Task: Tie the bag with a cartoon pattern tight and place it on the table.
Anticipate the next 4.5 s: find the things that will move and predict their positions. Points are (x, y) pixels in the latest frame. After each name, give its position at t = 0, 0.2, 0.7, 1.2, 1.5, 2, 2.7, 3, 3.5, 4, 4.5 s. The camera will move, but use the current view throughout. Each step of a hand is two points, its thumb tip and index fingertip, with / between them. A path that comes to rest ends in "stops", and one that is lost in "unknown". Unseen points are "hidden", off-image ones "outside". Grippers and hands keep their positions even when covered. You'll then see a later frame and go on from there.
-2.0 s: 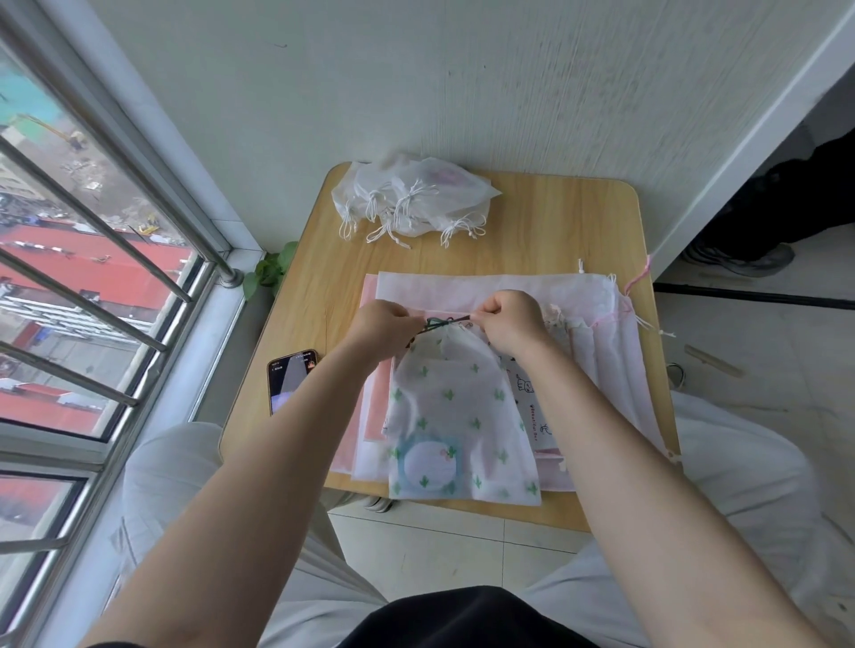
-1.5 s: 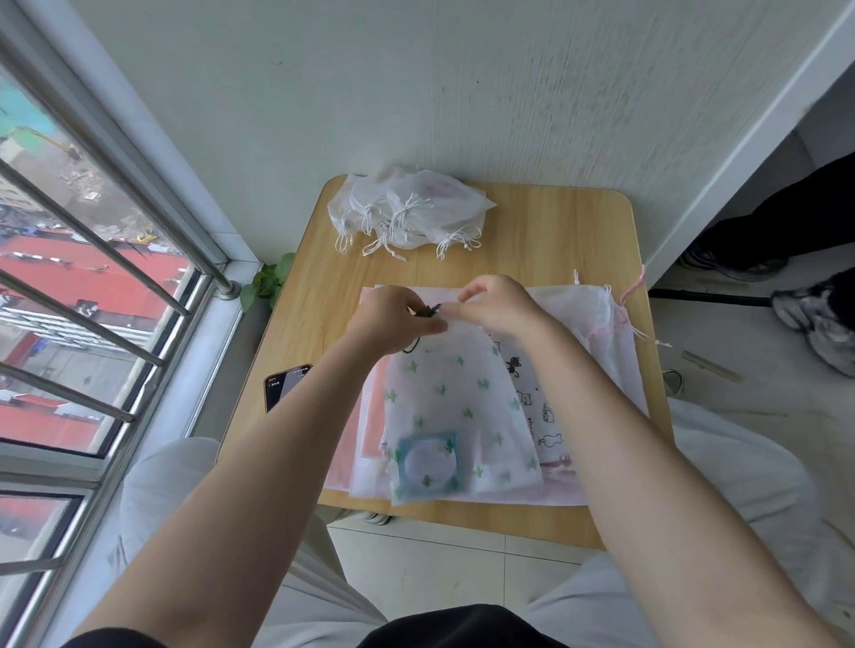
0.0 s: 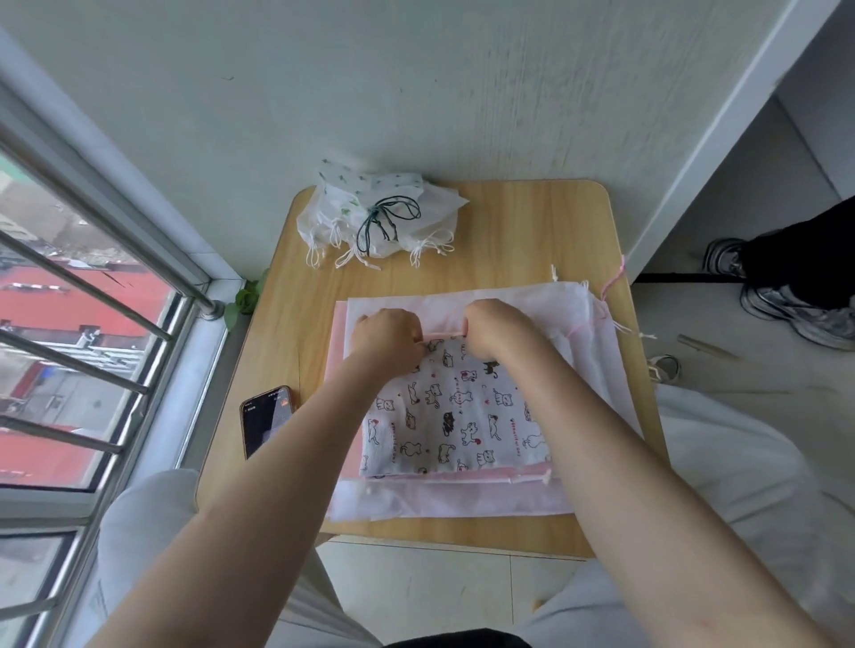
white drawstring bag with cartoon pattern: (452, 412) (444, 410) (433, 408) (385, 421) (367, 420) (375, 417) (377, 415) (369, 418) (375, 436) (379, 431) (369, 439)
left hand: (422, 341)/(416, 339) (404, 338)/(405, 338) (384, 328)/(394, 336) (386, 341)/(381, 335) (351, 291)/(364, 298) (311, 289)/(319, 326) (285, 316)/(290, 321) (288, 307)/(273, 329) (332, 338)/(318, 349) (338, 338)/(326, 361) (380, 323)/(371, 353)
right hand: (483, 341)/(472, 339) (482, 326)/(464, 325) (464, 335)/(449, 335) (364, 314)/(388, 288) (369, 323)/(374, 324) (382, 318)/(396, 323) (463, 290)/(472, 310) (473, 281)/(482, 296) (444, 325)/(456, 336) (448, 333)/(456, 348) (381, 382)/(388, 365)

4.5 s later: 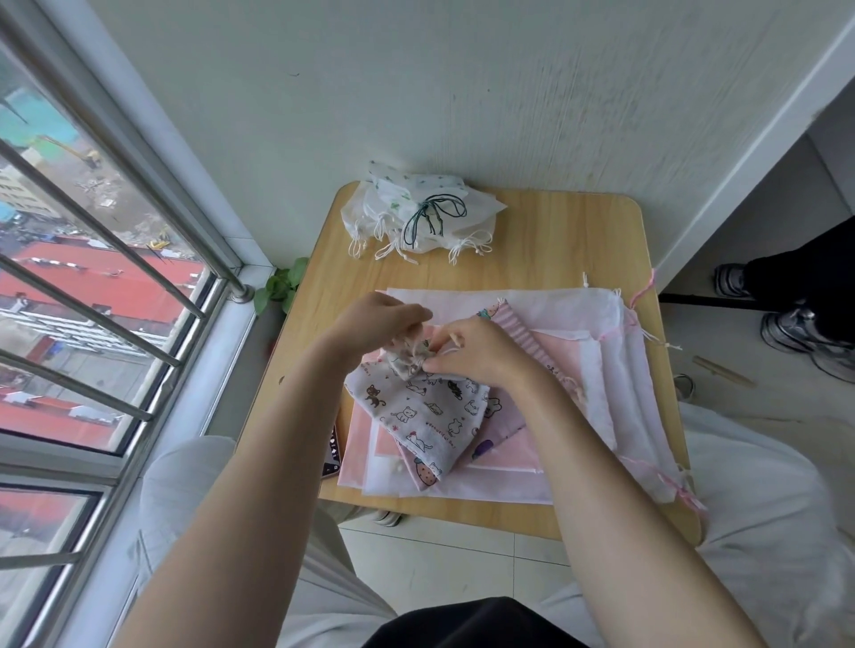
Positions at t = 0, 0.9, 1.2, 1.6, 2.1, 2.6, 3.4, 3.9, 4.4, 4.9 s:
left hand: (427, 309)/(416, 337) (439, 324)/(440, 333) (436, 335)/(437, 344) (435, 348)/(430, 370) (440, 331)/(435, 356) (428, 322)/(429, 336) (432, 343)/(437, 330) (425, 333)/(432, 326) (433, 315)/(431, 325) (408, 325)/(408, 332)
right hand: (422, 366)/(428, 352) (422, 367)/(445, 370) (459, 372)/(459, 364) (447, 295)/(454, 319) (449, 325)/(438, 323) (437, 326)/(445, 339) (450, 322)/(441, 315) (440, 351)/(428, 331) (447, 322)/(444, 336) (481, 285)/(490, 299)

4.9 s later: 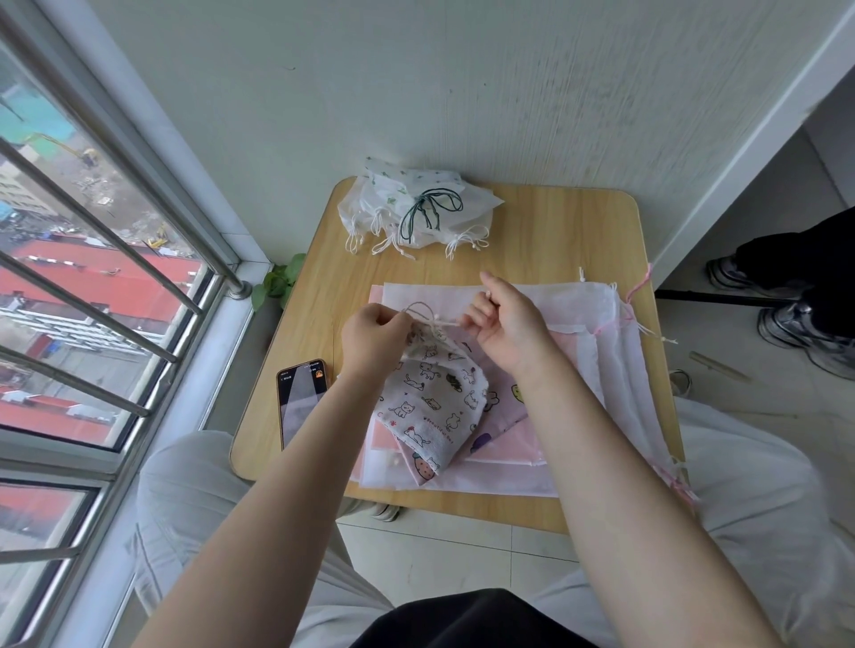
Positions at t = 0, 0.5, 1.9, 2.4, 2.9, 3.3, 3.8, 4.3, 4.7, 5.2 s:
left hand: (404, 319)/(405, 326) (403, 301)/(401, 311) (445, 312)/(446, 318) (442, 327)/(437, 350) (425, 321)/(433, 343) (424, 320)/(427, 329) (435, 318)/(427, 313) (432, 327)/(423, 316) (429, 331)/(430, 323) (430, 331)/(431, 328)
right hand: (477, 279)/(486, 292) (426, 332)/(446, 320) (433, 340)/(451, 350) (439, 263)/(431, 243) (435, 325)/(435, 320) (450, 332)/(452, 331) (438, 333)/(441, 324) (437, 320)/(436, 317) (443, 318)/(440, 318) (443, 318)/(436, 327)

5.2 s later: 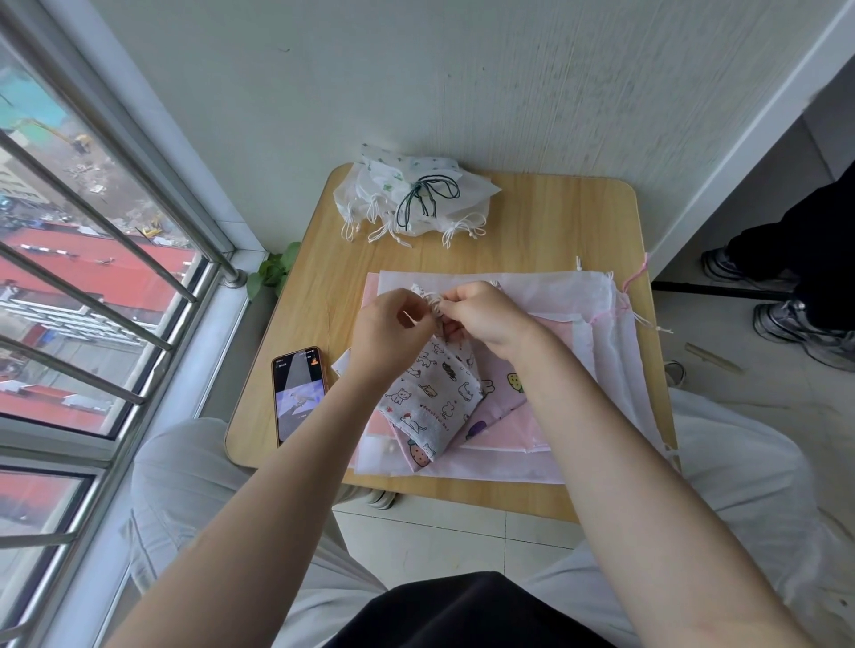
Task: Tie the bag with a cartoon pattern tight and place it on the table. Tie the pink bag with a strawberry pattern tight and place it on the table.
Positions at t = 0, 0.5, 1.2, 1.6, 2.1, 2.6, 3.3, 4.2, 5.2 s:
white drawstring bag with cartoon pattern: (430, 387) (432, 386) (428, 386) (433, 386) (423, 384) (457, 250) (406, 174) stops
pink drawstring bag with strawberry pattern: (498, 386) (498, 386) (498, 386) (498, 386) (498, 386) (498, 386) (498, 386) (448, 382) (427, 391)
left hand: (426, 318)/(427, 316) (429, 314)/(425, 317) (422, 309)/(413, 332) (419, 332)/(407, 348) (438, 302)/(429, 285) (418, 185)/(397, 216) (404, 210)/(406, 237) (430, 296)/(423, 320) (352, 305)/(358, 313)
right hand: (439, 306)/(431, 315) (432, 315)/(431, 315) (439, 308)/(443, 310) (457, 304)/(458, 306) (427, 316)/(447, 292) (523, 216)/(515, 223) (483, 212)/(480, 217) (433, 297)/(424, 299) (475, 277)/(469, 305)

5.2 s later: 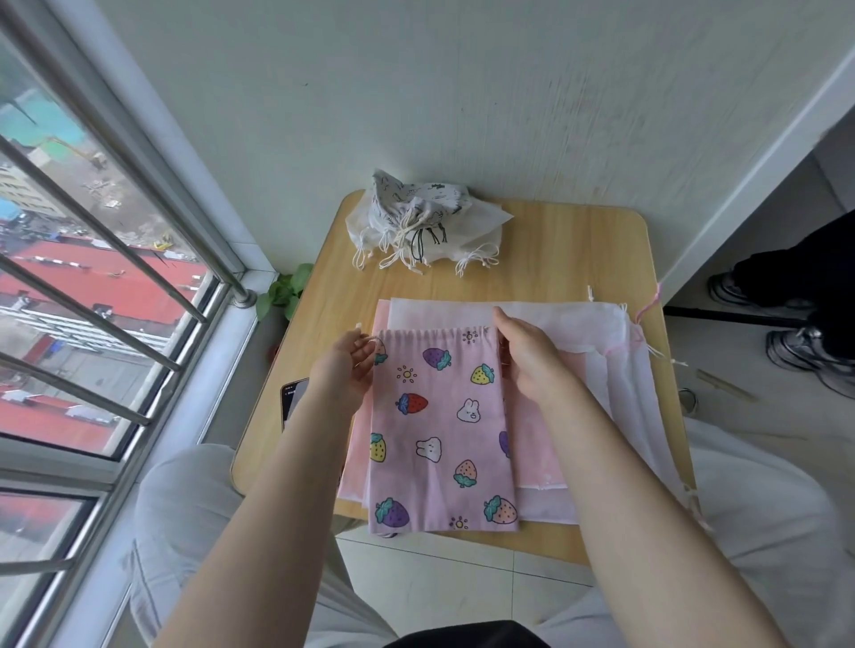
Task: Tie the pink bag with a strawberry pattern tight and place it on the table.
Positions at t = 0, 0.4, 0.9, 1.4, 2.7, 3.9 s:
pink drawstring bag with strawberry pattern: (441, 430) (443, 434) (446, 454) (448, 457) stops
left hand: (363, 333)/(369, 341) (347, 328)/(351, 330) (366, 316)/(363, 334) (398, 364)/(389, 378) (440, 374)/(428, 384) (448, 363)/(430, 384)
right hand: (486, 307)/(480, 334) (516, 318)/(528, 338) (523, 313)/(530, 336) (469, 356)/(488, 373) (439, 396)/(439, 383) (450, 357)/(443, 358)

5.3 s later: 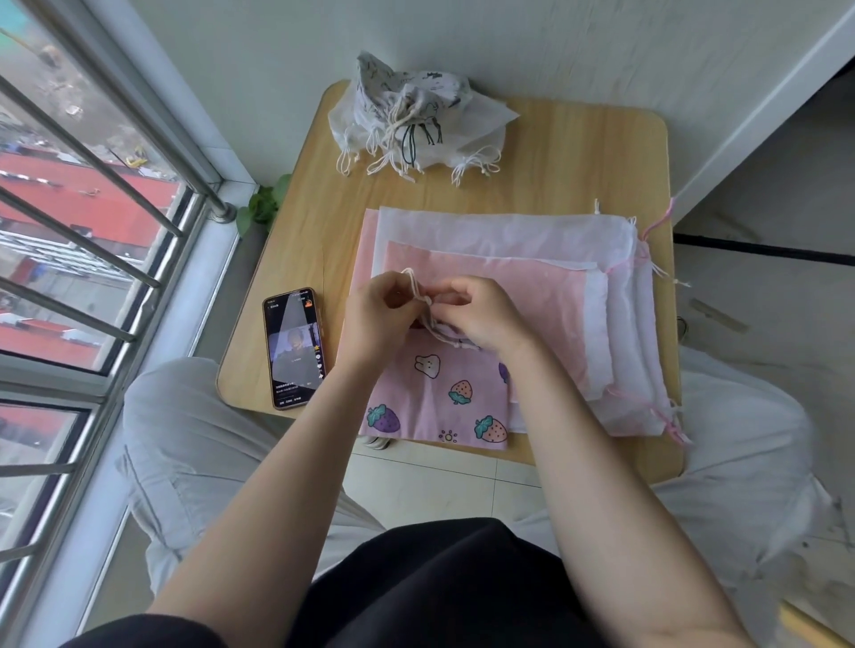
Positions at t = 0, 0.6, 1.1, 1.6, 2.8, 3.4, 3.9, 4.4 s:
pink drawstring bag with strawberry pattern: (440, 378) (437, 381) (437, 382) (438, 376) (437, 384) (437, 384) (442, 386) (445, 399)
left hand: (420, 305)/(417, 300) (435, 297)/(423, 304) (423, 291)/(430, 304) (400, 290)/(404, 303) (413, 313)/(408, 318) (435, 320)/(427, 333) (444, 309)/(449, 303) (449, 315)/(445, 333)
right hand: (437, 307)/(424, 295) (426, 307)/(430, 308) (454, 276)/(451, 291) (488, 262)/(507, 279) (445, 317)/(445, 318) (449, 312)/(458, 314) (454, 318)/(474, 339) (434, 270)/(430, 281)

